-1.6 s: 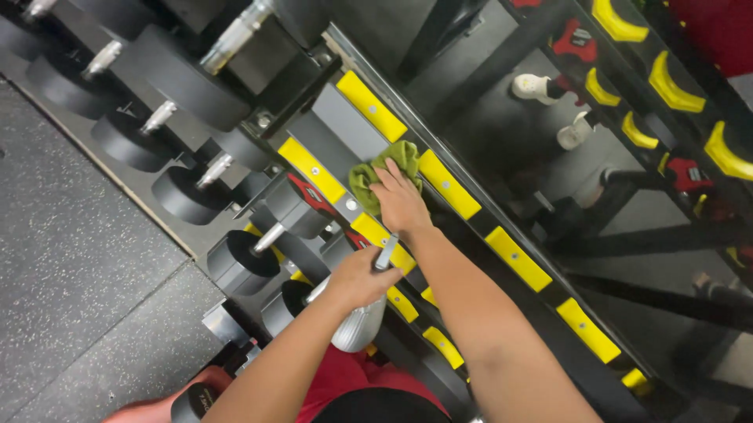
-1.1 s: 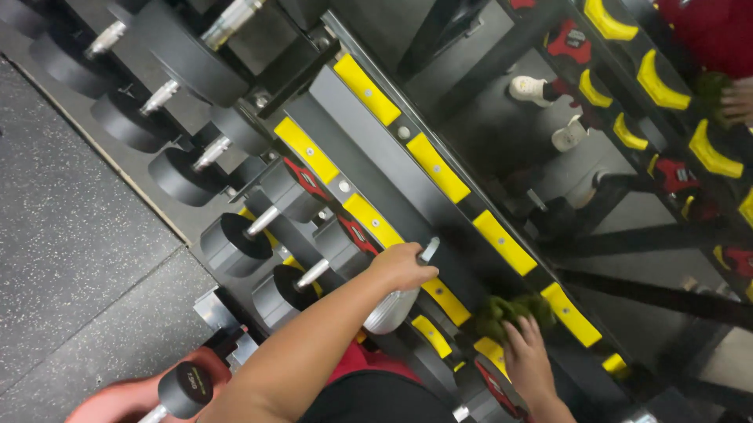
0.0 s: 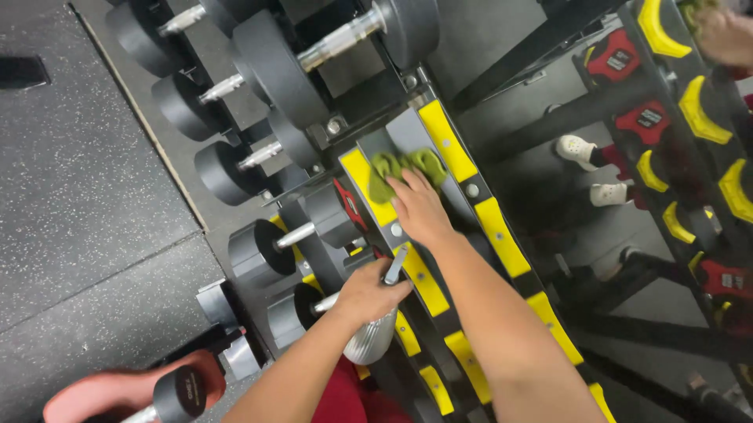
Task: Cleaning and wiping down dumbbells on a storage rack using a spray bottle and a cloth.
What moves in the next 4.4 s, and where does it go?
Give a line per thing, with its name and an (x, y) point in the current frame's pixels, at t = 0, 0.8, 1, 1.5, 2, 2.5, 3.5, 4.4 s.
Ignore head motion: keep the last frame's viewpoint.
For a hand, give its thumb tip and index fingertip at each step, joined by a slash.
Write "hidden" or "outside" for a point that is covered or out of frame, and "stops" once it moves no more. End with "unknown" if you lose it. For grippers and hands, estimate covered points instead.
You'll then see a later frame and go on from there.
clear ribbed spray bottle: (375, 322) (429, 412) (422, 394) (354, 297) (335, 267) (408, 278) (376, 283) (404, 308)
green cleaning cloth: (406, 173) (531, 374) (503, 363) (417, 211) (386, 164) (477, 281) (414, 138) (466, 317)
left hand: (409, 284)/(396, 271) (473, 387)/(451, 353) (466, 371)/(443, 343) (391, 260)/(379, 246) (371, 228)/(359, 209) (447, 244)/(430, 232) (409, 240)/(392, 223) (438, 270)/(422, 265)
right hand: (396, 200)/(391, 177) (544, 397)/(563, 373) (498, 403)/(510, 372) (414, 236)/(406, 202) (390, 190)/(384, 168) (481, 308)/(482, 285) (426, 158)/(412, 139) (456, 321)/(466, 293)

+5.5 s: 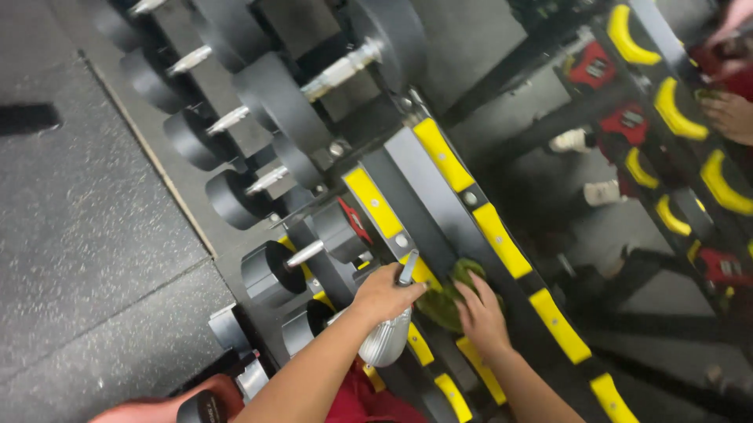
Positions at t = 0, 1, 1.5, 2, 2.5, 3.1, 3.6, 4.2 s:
clear ribbed spray bottle: (388, 324) outside outside outside (513, 394) (484, 376) (490, 381) (478, 325)
green cleaning cloth: (456, 296) (588, 383) (587, 378) (614, 414) (611, 391) (537, 294) (567, 352) (568, 308)
left hand: (423, 286)/(404, 276) outside outside (567, 411)/(540, 386) (561, 384)/(538, 364) (531, 355)/(507, 340) (539, 359)/(516, 341) (522, 295)/(494, 289)
right hand: (459, 304)/(458, 283) (580, 382)/(611, 373) (594, 398)/(605, 382) (627, 422)/(637, 405) (623, 402)/(638, 387) (539, 300)/(541, 288) (595, 374)/(583, 364) (587, 313)/(576, 292)

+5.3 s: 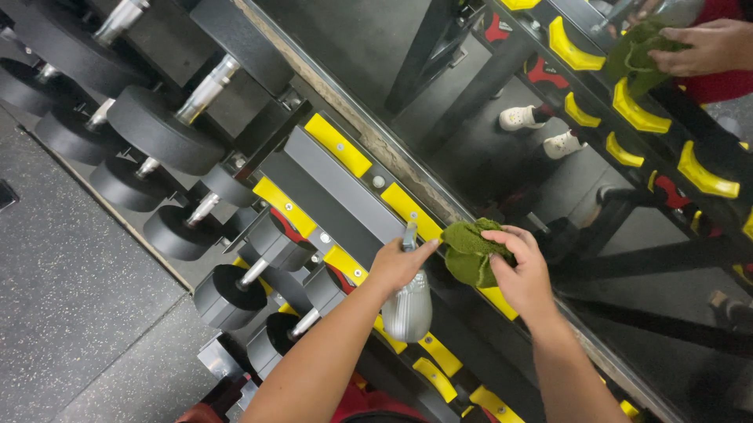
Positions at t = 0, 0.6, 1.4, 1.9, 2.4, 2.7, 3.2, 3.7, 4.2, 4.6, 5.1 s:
clear ribbed spray bottle: (407, 298) (378, 297) (358, 245) (341, 248) (326, 274) (330, 292) (297, 301) (306, 330) (341, 393) outside outside
green cleaning cloth: (474, 250) (386, 189) (448, 250) (348, 161) (347, 169) (351, 209) (268, 159) (298, 230) (377, 301) (445, 364) (517, 408)
left hand: (435, 242)/(403, 247) (406, 245)/(386, 249) (375, 185)/(356, 203) (353, 190)/(339, 202) (335, 222)/(327, 229) (342, 239)/(333, 243) (299, 250)/(296, 253) (315, 276)/(311, 275) (367, 345)/(354, 328) (425, 401)/(400, 375) outside/(443, 415)
right hand: (494, 260)/(485, 238) (398, 199)/(390, 184) (454, 239)/(445, 223) (363, 190)/(351, 163) (359, 163)/(341, 150) (376, 225)/(358, 208) (275, 189)/(269, 161) (317, 264)/(306, 246) (391, 336)/(382, 320) (459, 400)/(450, 380) outside/(525, 417)

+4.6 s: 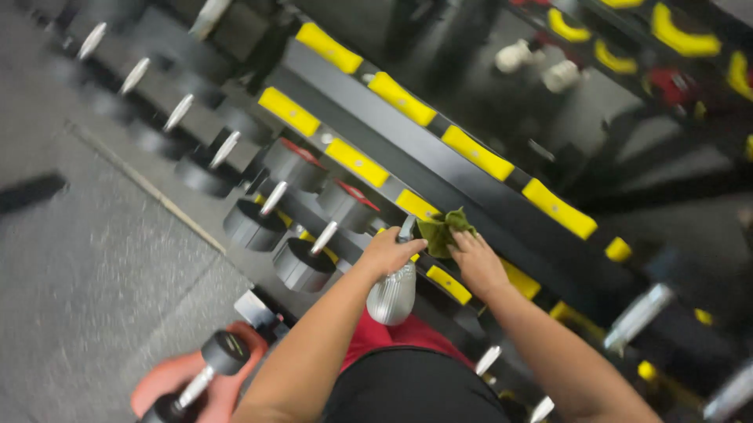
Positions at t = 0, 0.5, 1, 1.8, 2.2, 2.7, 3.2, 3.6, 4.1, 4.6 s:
clear ribbed spray bottle: (393, 286) (413, 289) (407, 282) (468, 399) outside outside outside outside outside outside
green cleaning cloth: (445, 231) (515, 262) (495, 277) outside outside outside outside outside outside outside
left hand: (423, 243)/(402, 236) (462, 266)/(442, 260) (462, 286)/(449, 272) outside outside outside outside outside outside outside
right hand: (460, 259)/(451, 246) (507, 284)/(524, 268) (491, 289)/(497, 290) outside outside outside outside outside outside outside

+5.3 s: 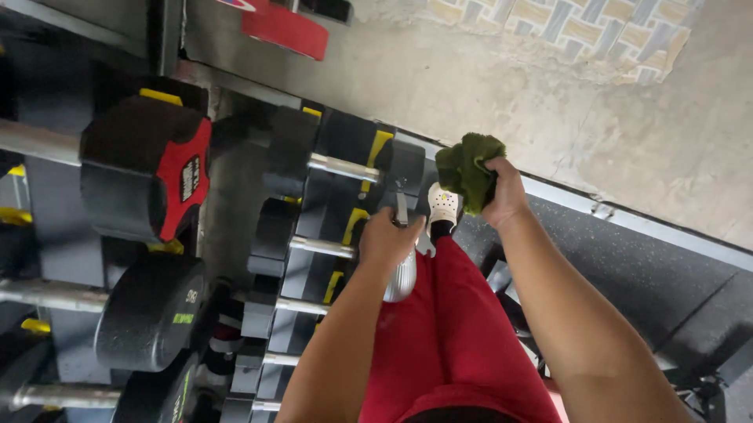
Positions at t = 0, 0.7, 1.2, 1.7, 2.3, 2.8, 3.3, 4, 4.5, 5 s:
clear ribbed spray bottle: (399, 258) (395, 253) (395, 256) (379, 261) (378, 278) (369, 287) (356, 316) (424, 308) (442, 310) (435, 306)
green cleaning cloth: (469, 170) (459, 176) (462, 196) (387, 151) (406, 184) (414, 160) (373, 203) (375, 204) (374, 210) (388, 203)
left hand: (423, 220)/(404, 220) (423, 218)/(402, 212) (418, 224)/(404, 221) (397, 228)/(384, 216) (396, 244)/(386, 231) (388, 253)/(377, 239) (362, 275)/(351, 256) (401, 274)/(395, 274) (416, 280)/(408, 273) (408, 274)/(396, 266)
right hand: (489, 160)/(469, 151) (461, 186)/(475, 161) (464, 209)/(477, 184) (388, 148)/(396, 136) (405, 218)/(397, 190) (406, 171)/(423, 148) (389, 224)/(365, 201) (390, 224)/(382, 224) (392, 233)/(381, 232) (405, 198)/(373, 198)

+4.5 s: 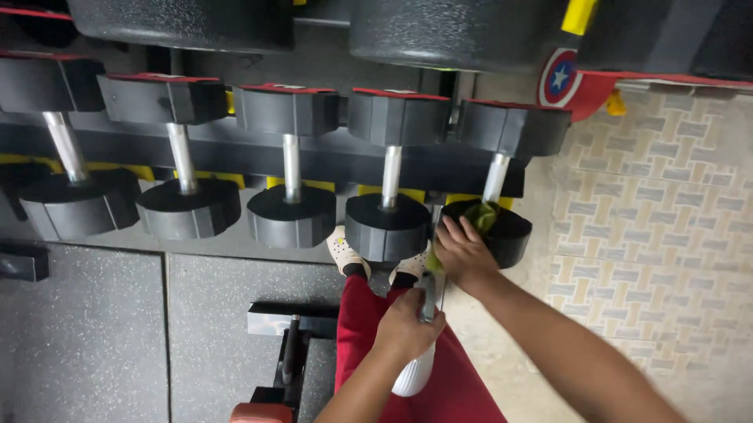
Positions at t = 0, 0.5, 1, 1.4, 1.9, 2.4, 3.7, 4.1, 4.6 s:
clear ribbed spray bottle: (418, 352) (427, 347) (511, 269) (496, 240) (529, 216) (533, 219) (435, 272) (457, 271) (447, 257)
green cleaning cloth: (464, 230) (486, 247) (624, 175) (599, 150) (572, 124) hidden (470, 137) (553, 136) (471, 137)
left hand: (442, 315)/(425, 295) (454, 308)/(436, 283) (553, 228)/(527, 202) (534, 198)/(513, 175) (568, 181)/(560, 148) (582, 186)/(557, 174) (458, 228)/(433, 205) (488, 223)/(459, 196) (473, 212)/(445, 188)
right hand: (444, 256)/(434, 241) (497, 263)/(488, 231) (636, 176)/(658, 162) (537, 132)/(545, 116) (557, 138)/(547, 127) (561, 134)/(546, 127) (481, 131)/(465, 111) (567, 169)/(564, 122) (455, 98)/(453, 73)

